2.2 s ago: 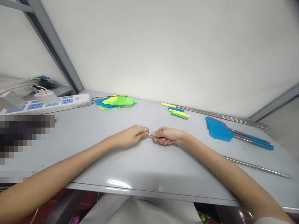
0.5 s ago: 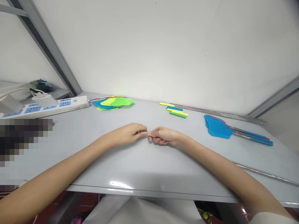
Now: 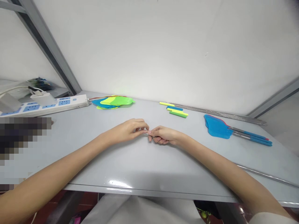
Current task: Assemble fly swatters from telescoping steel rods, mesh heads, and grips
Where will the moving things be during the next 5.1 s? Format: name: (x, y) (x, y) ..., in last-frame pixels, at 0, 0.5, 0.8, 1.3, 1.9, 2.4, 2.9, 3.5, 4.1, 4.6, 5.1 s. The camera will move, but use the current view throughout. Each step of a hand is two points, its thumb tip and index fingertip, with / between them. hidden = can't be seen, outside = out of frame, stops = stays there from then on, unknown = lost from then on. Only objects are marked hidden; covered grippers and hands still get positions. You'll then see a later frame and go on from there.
left hand: (147, 131)/(149, 132) (146, 131)/(148, 133) (146, 131)/(147, 133) (145, 132)/(141, 137) (145, 133)/(145, 137) (145, 136)/(146, 139) (146, 135)/(146, 138) (147, 136)/(147, 141) stops

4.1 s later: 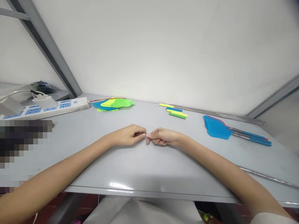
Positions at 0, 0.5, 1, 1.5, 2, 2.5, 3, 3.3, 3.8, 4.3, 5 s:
telescoping steel rod: (147, 136) (150, 136) (151, 136) (152, 136) (150, 132) (149, 128) (149, 128) (149, 130) (150, 130) stops
left hand: (145, 136)/(144, 142) (148, 136)/(146, 142) (149, 136)/(147, 142) (147, 136)/(147, 139) (140, 128)/(142, 131) (130, 122)/(127, 126) (131, 123)/(126, 127) (136, 127)/(129, 131) (139, 126)/(134, 130) (139, 127)/(133, 132) (141, 129)/(136, 133)
right hand: (148, 136)/(148, 144) (149, 133)/(147, 143) (150, 134)/(147, 143) (151, 130)/(147, 140) (152, 129)/(148, 139) (153, 130)/(153, 140) (157, 131)/(159, 138) stops

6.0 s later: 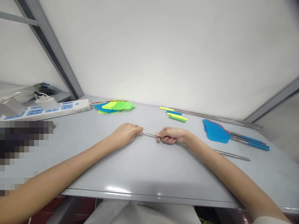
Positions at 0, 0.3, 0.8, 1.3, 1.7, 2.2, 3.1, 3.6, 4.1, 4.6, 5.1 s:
left hand: (140, 132)/(138, 135) (141, 133)/(139, 136) (140, 134)/(139, 137) (138, 135)/(140, 137) (138, 136)/(140, 138) (139, 138)/(140, 140) (140, 138)/(141, 140) (141, 140)/(142, 142) (149, 139)/(148, 141) (150, 141)/(149, 143) (149, 140)/(144, 144)
right hand: (157, 135)/(160, 141) (158, 135)/(159, 142) (158, 136)/(159, 143) (158, 137)/(159, 143) (157, 137)/(159, 144) (158, 138)/(160, 145) (158, 139)/(161, 146) (157, 140)/(159, 147) (155, 139)/(156, 146) stops

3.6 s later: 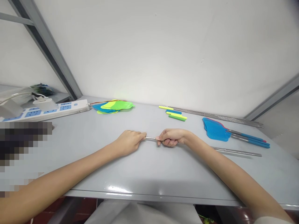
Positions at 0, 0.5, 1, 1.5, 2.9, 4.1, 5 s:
telescoping steel rod: (153, 139) (153, 138) (152, 139) (152, 139) (160, 156) (157, 149) (157, 147)
left hand: (141, 139)/(142, 142) (149, 139)/(148, 141) (150, 140)/(149, 143) (149, 140)/(145, 143) (152, 158)/(150, 159) (154, 149)/(146, 152) (152, 147)/(145, 150)
right hand: (157, 139)/(160, 146) (155, 138)/(156, 146) (156, 139)/(156, 148) (155, 139)/(155, 147) (162, 157)/(166, 164) (163, 151)/(163, 159) (164, 149)/(166, 157)

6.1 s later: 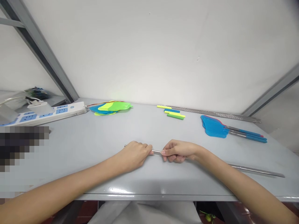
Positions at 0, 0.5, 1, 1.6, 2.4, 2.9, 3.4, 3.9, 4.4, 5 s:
left hand: (153, 153)/(146, 156) (153, 154)/(146, 158) (152, 151)/(145, 156) (153, 151)/(148, 155) (154, 150)/(147, 155) (154, 150)/(147, 155) (154, 150)/(146, 156) (153, 150)/(147, 156) (153, 151)/(146, 156) (148, 145)/(142, 149)
right hand: (163, 154)/(166, 161) (162, 155)/(165, 162) (161, 153)/(162, 161) (162, 148)/(162, 161) (163, 154)/(162, 161) (163, 153)/(162, 162) (164, 149)/(160, 160) (167, 149)/(160, 160) (164, 153)/(162, 161) (164, 148)/(164, 158)

